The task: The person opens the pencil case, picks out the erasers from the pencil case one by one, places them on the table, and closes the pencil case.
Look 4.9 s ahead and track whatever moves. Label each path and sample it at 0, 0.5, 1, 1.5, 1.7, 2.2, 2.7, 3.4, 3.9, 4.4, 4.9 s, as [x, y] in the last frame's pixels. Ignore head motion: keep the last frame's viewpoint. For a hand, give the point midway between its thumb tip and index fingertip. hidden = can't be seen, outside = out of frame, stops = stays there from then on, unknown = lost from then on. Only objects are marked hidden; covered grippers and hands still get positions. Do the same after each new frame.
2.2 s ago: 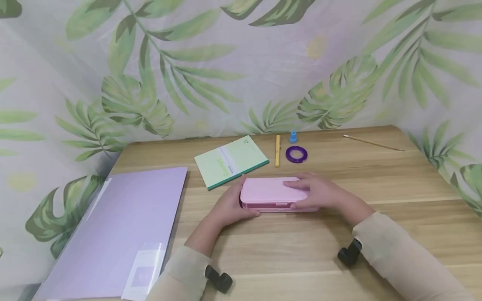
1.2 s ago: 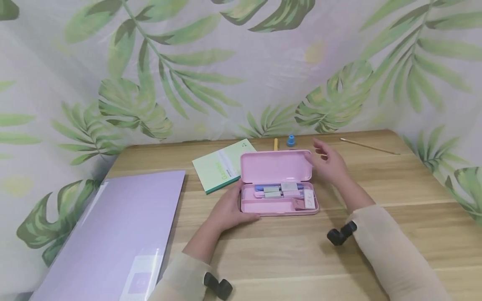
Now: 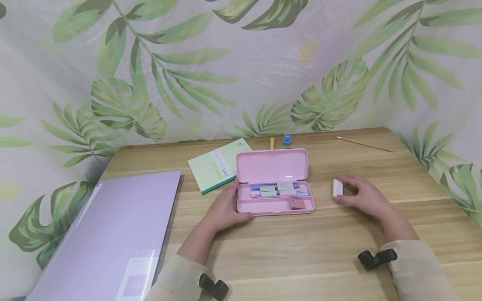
dark pink eraser: [297, 203] [297, 203] [297, 203] [298, 202] [299, 200] [312, 190] [336, 181] [348, 190] stops
right hand: [323, 186] [323, 185] [287, 199] [280, 203] [281, 201] [292, 186] [323, 179] [338, 189] [327, 178] [281, 190] [280, 190]

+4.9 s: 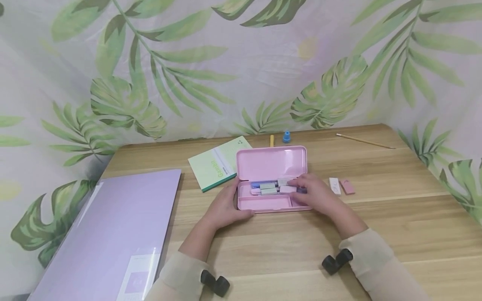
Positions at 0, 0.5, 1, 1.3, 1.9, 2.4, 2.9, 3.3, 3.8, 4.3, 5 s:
pale lilac eraser: [288, 189] [340, 176] [360, 183] stops
gray eraser: [285, 182] [285, 182] [285, 182] [285, 182] [285, 182] [285, 184] [299, 174] [366, 175] [368, 180] stops
right hand: [280, 187] [329, 176] [350, 183] [345, 176] [280, 182] [276, 185] [290, 174] [352, 173] [359, 178] [325, 172] [262, 184]

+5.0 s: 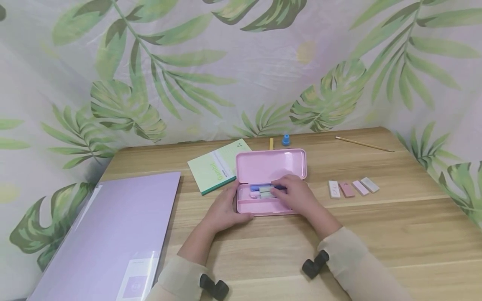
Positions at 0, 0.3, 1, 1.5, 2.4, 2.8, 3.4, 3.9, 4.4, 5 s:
light green eraser: [266, 189] [266, 189] [266, 188] [266, 189] [316, 173] [381, 175] [384, 182] stops
right hand: [262, 187] [260, 189] [258, 189] [258, 189] [309, 172] [374, 174] [374, 181] [376, 175] [299, 179] [262, 193]

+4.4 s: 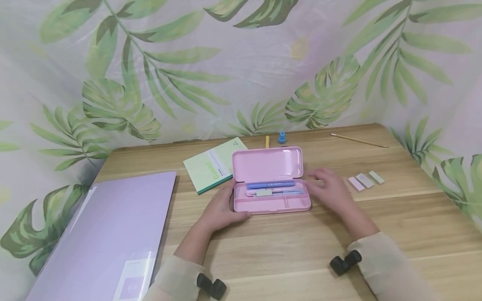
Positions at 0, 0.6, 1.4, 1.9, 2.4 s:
pale green eraser: [264, 192] [263, 193] [386, 172] [384, 175] [380, 172]
right hand: [295, 177] [258, 191] [376, 172] [377, 173] [354, 161]

